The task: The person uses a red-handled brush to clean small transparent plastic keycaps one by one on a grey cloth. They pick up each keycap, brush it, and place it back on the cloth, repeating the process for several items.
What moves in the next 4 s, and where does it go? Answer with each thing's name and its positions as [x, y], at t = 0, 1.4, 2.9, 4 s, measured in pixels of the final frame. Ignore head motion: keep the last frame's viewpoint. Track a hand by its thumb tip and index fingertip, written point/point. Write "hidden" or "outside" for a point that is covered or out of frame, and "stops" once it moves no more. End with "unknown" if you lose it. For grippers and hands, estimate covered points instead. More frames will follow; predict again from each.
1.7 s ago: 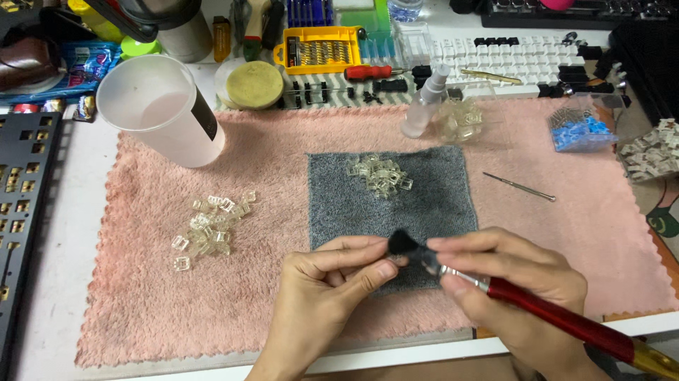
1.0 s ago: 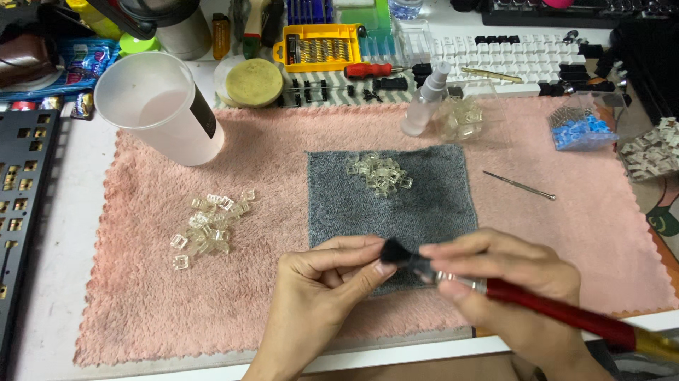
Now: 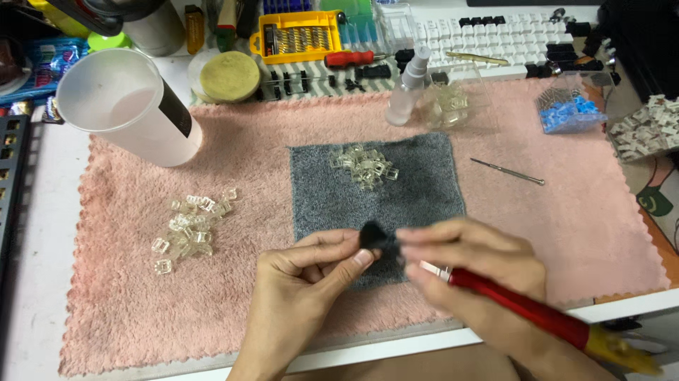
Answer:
red-handled brush: [504, 296] [520, 290] [513, 282] [519, 305]
small transparent keycap: [372, 252] [363, 241] [364, 237] [366, 243]
left hand: [368, 262]/[366, 247] [359, 256]/[358, 233] [359, 253]/[364, 235] [364, 258]/[369, 237]
right hand: [410, 272]/[402, 254] [421, 263]/[416, 255] [425, 256]/[421, 249] [428, 278]/[431, 273]

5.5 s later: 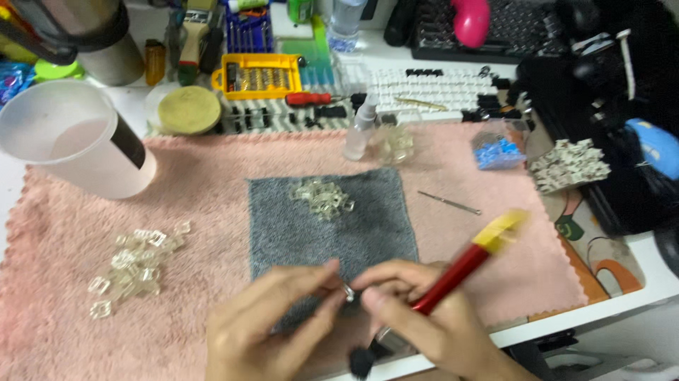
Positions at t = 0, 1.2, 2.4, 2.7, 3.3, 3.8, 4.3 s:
red-handled brush: [446, 286] [483, 206] [501, 336] [480, 361] [481, 348] [478, 335] [481, 322]
left hand: [344, 295]/[340, 267] [333, 221]/[314, 224] [355, 302]/[358, 287] [356, 305]/[357, 287] [353, 301]/[353, 278] [349, 298]/[350, 281] [353, 303]/[354, 288]
right hand: [370, 300]/[353, 290] [442, 194]/[422, 184] [424, 316]/[420, 287] [404, 325]/[402, 299] [403, 317]/[394, 294] [399, 312]/[391, 293] [405, 303]/[396, 284]

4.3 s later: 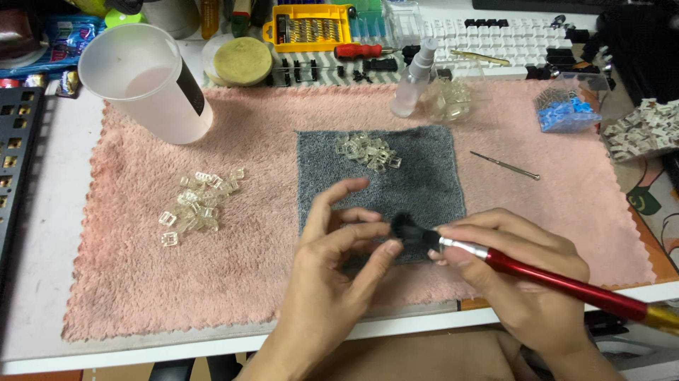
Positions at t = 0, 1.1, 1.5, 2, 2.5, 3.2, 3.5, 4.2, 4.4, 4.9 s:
red-handled brush: [533, 274] [533, 267] [549, 230] [534, 211] [525, 216] [523, 211] [528, 218] [525, 219] [534, 220] [537, 216]
small transparent keycap: [394, 237] [399, 239] [414, 265] [419, 271] [413, 267] [418, 266] [412, 258] [409, 256] [414, 260] [422, 270]
left hand: [396, 247]/[398, 234] [396, 251]/[400, 237] [402, 272]/[414, 257] [408, 275]/[416, 265] [403, 270]/[413, 258] [409, 270]/[414, 255] [404, 263]/[411, 248] [401, 262]/[407, 247] [408, 265]/[411, 250] [417, 280]/[418, 265]
right hand: [450, 251]/[441, 233] [447, 260]/[438, 242] [490, 237]/[485, 245] [477, 209]/[465, 236] [480, 210]/[467, 238] [476, 206]/[464, 234] [484, 207]/[466, 226] [478, 212]/[469, 230] [484, 212]/[474, 226] [477, 222]/[468, 239]

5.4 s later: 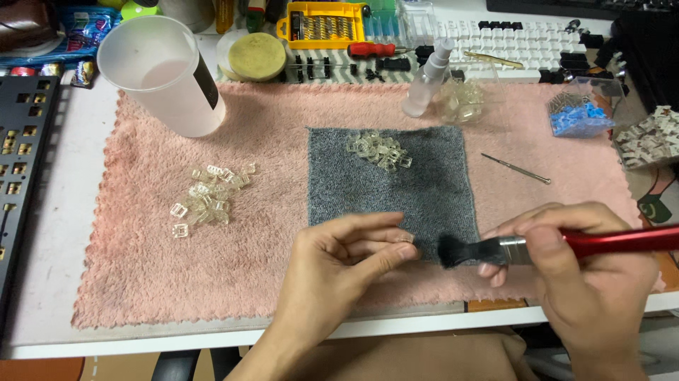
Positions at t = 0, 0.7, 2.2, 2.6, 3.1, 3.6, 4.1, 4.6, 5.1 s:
red-handled brush: [581, 246] [567, 284] [515, 251] [477, 237] [544, 93] [538, 167] [568, 211] [573, 269] [578, 263]
small transparent keycap: hidden hidden hidden hidden hidden hidden [392, 189] [409, 237] [416, 240]
left hand: [411, 257]/[404, 218] [417, 263]/[418, 241] [407, 251]/[412, 227] [411, 255]/[402, 207] [392, 201]/[380, 216] [378, 171]/[381, 157] [389, 200]/[392, 181] [407, 250]/[411, 237] [411, 251]/[416, 257]
right hand: [535, 227]/[522, 237] [509, 267]/[500, 253] [442, 269]/[434, 232] [416, 262]/[400, 243] [499, 76]/[492, 62] [494, 152]/[476, 139] [489, 210]/[485, 194] [499, 251]/[484, 238] [511, 246]/[493, 234]

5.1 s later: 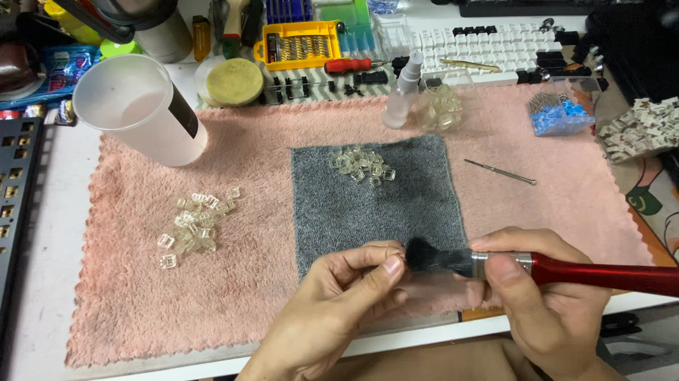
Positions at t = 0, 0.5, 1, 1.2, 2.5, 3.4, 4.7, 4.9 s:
red-handled brush: [562, 272] [560, 274] [551, 268] [552, 270] [564, 276] [554, 307] [544, 305] [544, 304]
small transparent keycap: [402, 257] [399, 253] [399, 256] [399, 252] [405, 254] [392, 260] [391, 251] [388, 248]
left hand: [398, 268]/[403, 275] [392, 265]/[409, 258] [393, 265]/[405, 266] [391, 262]/[405, 260] [402, 265]/[405, 245] [390, 268]/[395, 252] [389, 267]/[390, 237] [385, 266]/[385, 236]
right hand: [495, 259]/[478, 246] [491, 265]/[470, 253] [478, 261]/[458, 257] [477, 264]/[458, 255] [487, 260]/[475, 246] [454, 289]/[455, 286] [450, 283]/[437, 273] [447, 283]/[436, 274]

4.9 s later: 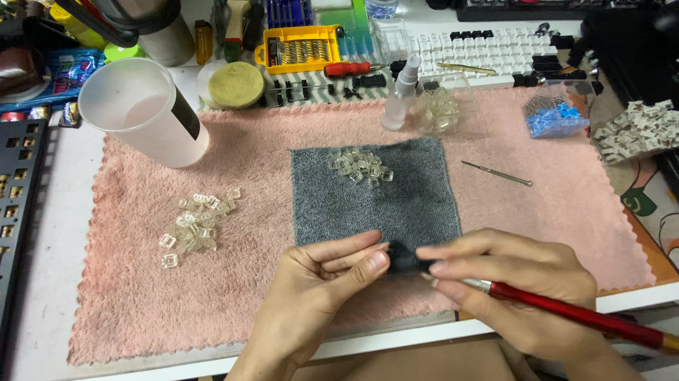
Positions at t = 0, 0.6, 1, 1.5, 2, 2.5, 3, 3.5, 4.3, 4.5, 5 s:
red-handled brush: [536, 303] [506, 327] [513, 312] [528, 276] [478, 206] [519, 111] [525, 195] [484, 266] [452, 262] [450, 262] [445, 265]
small transparent keycap: hidden hidden hidden hidden hidden hidden [360, 210] [353, 250] stops
left hand: [382, 266]/[383, 236] [377, 266]/[377, 237] [379, 267]/[379, 240] [391, 266]/[381, 225] [371, 236]/[355, 219] [367, 185]/[343, 170] [362, 216]/[358, 206] [352, 260]/[352, 237] [357, 260]/[349, 238] [355, 262]/[352, 235] [355, 263]/[354, 231]
right hand: [442, 283]/[432, 273] [422, 298]/[412, 283] [426, 288]/[412, 278] [433, 275]/[415, 248] [428, 203]/[429, 202] [474, 99]/[466, 88] [479, 186]/[452, 189] [423, 268]/[417, 251] [394, 259]/[394, 250] [390, 259]/[392, 249] [385, 264]/[383, 257]

